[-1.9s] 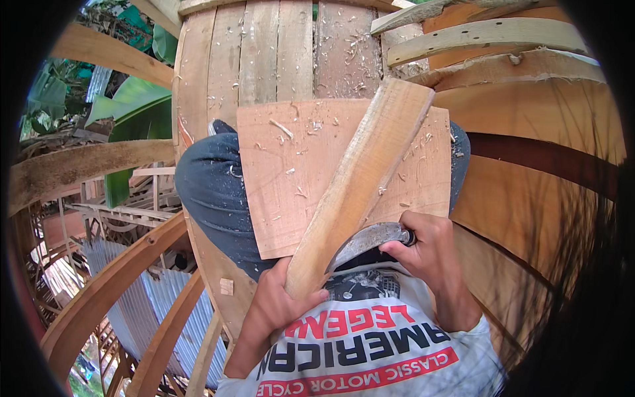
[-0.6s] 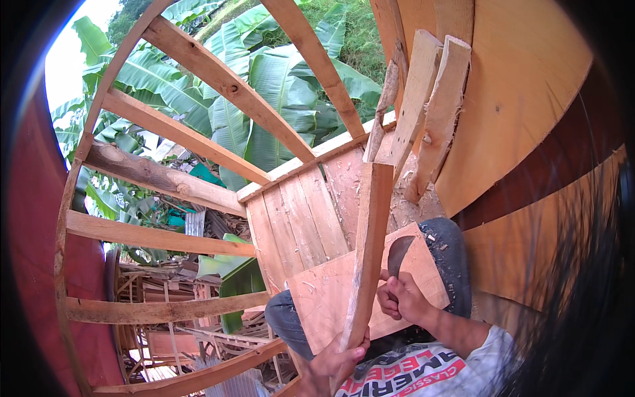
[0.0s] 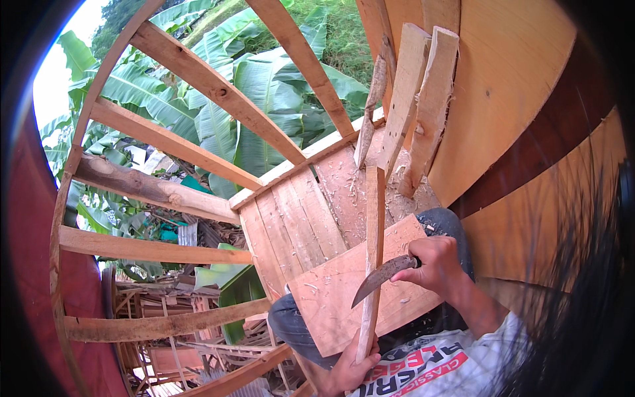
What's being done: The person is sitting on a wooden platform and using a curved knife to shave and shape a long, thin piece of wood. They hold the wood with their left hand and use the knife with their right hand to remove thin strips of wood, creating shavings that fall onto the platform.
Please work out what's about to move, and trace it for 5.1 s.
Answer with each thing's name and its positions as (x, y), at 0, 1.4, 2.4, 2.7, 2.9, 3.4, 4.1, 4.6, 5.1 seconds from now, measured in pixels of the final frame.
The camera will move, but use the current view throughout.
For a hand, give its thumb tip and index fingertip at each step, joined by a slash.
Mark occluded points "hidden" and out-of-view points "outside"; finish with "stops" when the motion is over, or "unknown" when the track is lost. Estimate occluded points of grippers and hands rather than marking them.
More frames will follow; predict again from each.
long thin wooden slat: (373, 260) (370, 274) (385, 280) (407, 290) (356, 283) (399, 293) (365, 287) (372, 287) (384, 288)
curved knife: (393, 267) (390, 275) (402, 249) (428, 195) (389, 240) (422, 184) (382, 257) (387, 248) (412, 207)
left hand: (378, 358)/(375, 345) (374, 365)/(372, 347) (379, 371)/(378, 356) (385, 376)/(381, 357) (364, 372)/(364, 356) (378, 383)/(378, 362) (367, 379)/(366, 361) (368, 378)/(368, 359) (372, 379)/(372, 359)
right hand: (388, 281)/(421, 263) (384, 292)/(417, 273) (398, 259)/(434, 242) (427, 205)/(446, 215) (388, 256)/(403, 258) (414, 210)/(438, 217) (378, 274)/(416, 256) (384, 257)/(415, 244) (402, 231)/(419, 227)

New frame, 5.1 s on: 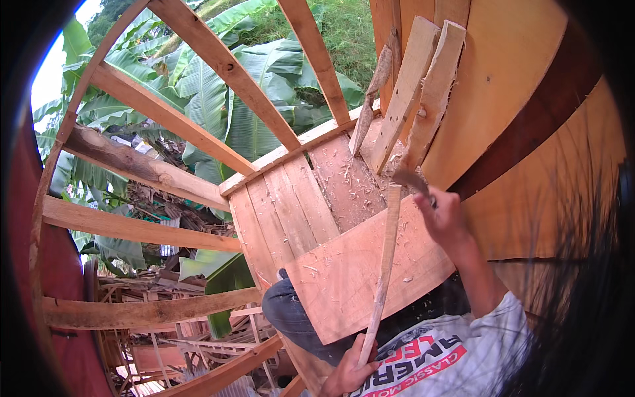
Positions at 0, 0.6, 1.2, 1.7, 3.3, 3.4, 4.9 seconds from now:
long thin wooden slat: (385, 270) (389, 267) (386, 270) (361, 238) (387, 294) (387, 292) (393, 288)
curved knife: (417, 184) (394, 265) (397, 249) (403, 258) (417, 248) (410, 271) (408, 285)
left hand: (376, 366)/(374, 345) (377, 366)/(376, 345) (381, 360)/(379, 338) (364, 329)/(342, 310) (382, 367)/(358, 361) stops
right hand: (408, 206)/(423, 205) (400, 269)/(420, 253) (406, 252)/(425, 246) (402, 269)/(422, 262) (418, 255)/(442, 246) (413, 274)/(438, 261) (407, 291)/(432, 274)

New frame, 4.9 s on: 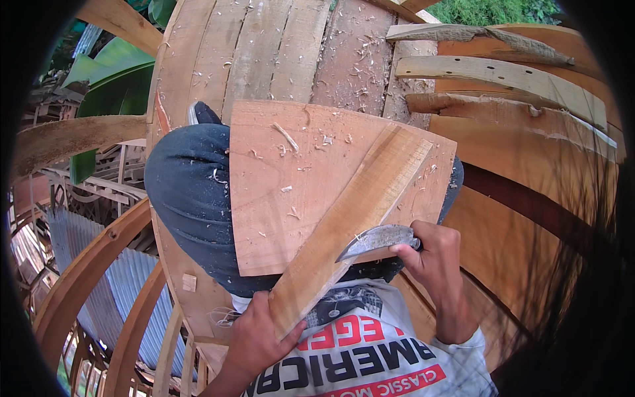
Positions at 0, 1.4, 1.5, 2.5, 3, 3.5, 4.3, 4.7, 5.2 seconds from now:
long thin wooden slat: (352, 220) (354, 231) (353, 233) (358, 227) (367, 223) (368, 226) (370, 234) (371, 220) (371, 226)
curved knife: (387, 236) (485, 136) (510, 146) (467, 162) (408, 240) (494, 162) (521, 166) (435, 198) (413, 232)
right hand: (387, 246)/(421, 243) (481, 151)/(486, 182) (494, 161)/(493, 189) (461, 177)/(472, 201) (401, 253)/(444, 247) (473, 185)/(493, 208) (497, 177)/(505, 206) (421, 209)/(460, 212) (425, 219)/(457, 224)

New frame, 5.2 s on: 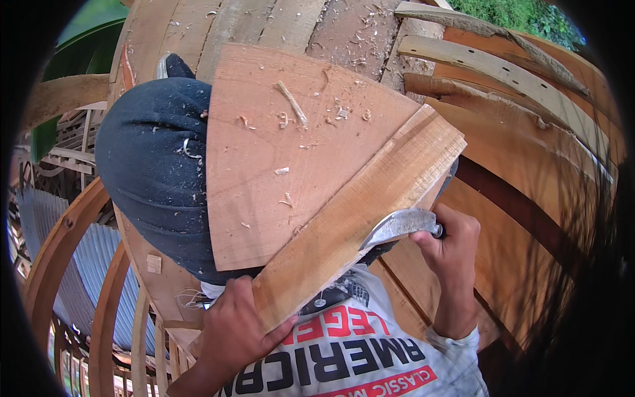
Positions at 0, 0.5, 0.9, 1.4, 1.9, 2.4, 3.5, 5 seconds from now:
long thin wooden slat: (361, 210) (333, 205) (299, 192) (248, 175) (551, 70) (490, 102) (413, 101) (396, 116)
curved knife: (407, 222) (431, 164) (401, 139) (427, 142) (437, 135) (477, 134) (450, 127) (444, 129)
left hand: (295, 321)/(247, 284) (279, 319)/(237, 287) (265, 314)/(232, 285) (268, 357)/(234, 312) (462, 250)/(452, 198) (454, 189)/(444, 130) outside/(532, 380) (508, 369)/(531, 352)
right hand: (425, 211)/(452, 218) (440, 177)/(447, 194) (419, 149)/(425, 167) (427, 172)/(412, 169) (419, 152)/(409, 163) (430, 151)/(426, 147) (397, 131)/(411, 141) (393, 134)/(407, 143)

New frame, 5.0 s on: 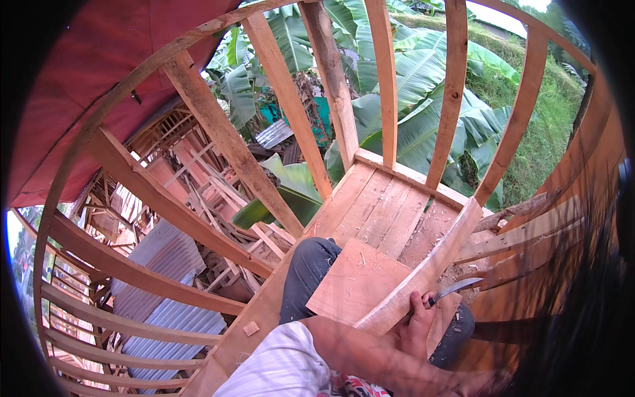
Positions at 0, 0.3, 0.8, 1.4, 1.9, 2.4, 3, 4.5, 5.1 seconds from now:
long thin wooden slat: (417, 283) (423, 282) (428, 293) (424, 275) (429, 288) (434, 313) (437, 320) (419, 296) (432, 315)
curved knife: (449, 290) (455, 290) (466, 303) (392, 330) (397, 332) (501, 297) (494, 301) (434, 317) (480, 307)
left hand: outside (462, 367)/(491, 339) (364, 347)/(370, 346) (353, 349)/(370, 341) (348, 357)/(364, 348) (326, 375)/(346, 370) (331, 378)/(352, 371) (325, 362)/(349, 355) (324, 370)/(351, 364)
right hand: (414, 292)/(426, 301) (421, 291)/(431, 301) (426, 303)/(432, 307) (389, 329)/(401, 343) (388, 333)/(418, 335) (480, 296)/(480, 322) (467, 304)/(469, 326) (414, 325)/(428, 340) (462, 315)/(461, 336)

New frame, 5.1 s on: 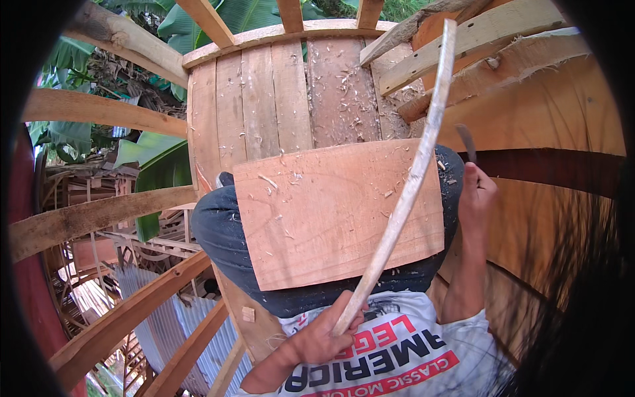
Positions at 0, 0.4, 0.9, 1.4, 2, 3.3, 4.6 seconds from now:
long thin wooden slat: (412, 187) (398, 175) (385, 169) (380, 167) (365, 170) (377, 193) (376, 199)
curved knife: (469, 149) (389, 236) (363, 273) (359, 275) (368, 241) (361, 262) (367, 254)
left hand: (346, 339)/(365, 307) (351, 330)/(364, 300) (345, 328)/(359, 298) (343, 328)/(360, 298) (347, 321)/(358, 290) (332, 333)/(347, 307) (328, 330)/(351, 309)
right hand: (456, 174)/(460, 192) (385, 256)/(421, 241) (366, 279)/(404, 260) (363, 285)/(399, 265) (376, 245)/(407, 240) (369, 267)/(400, 260) (376, 251)/(410, 243)

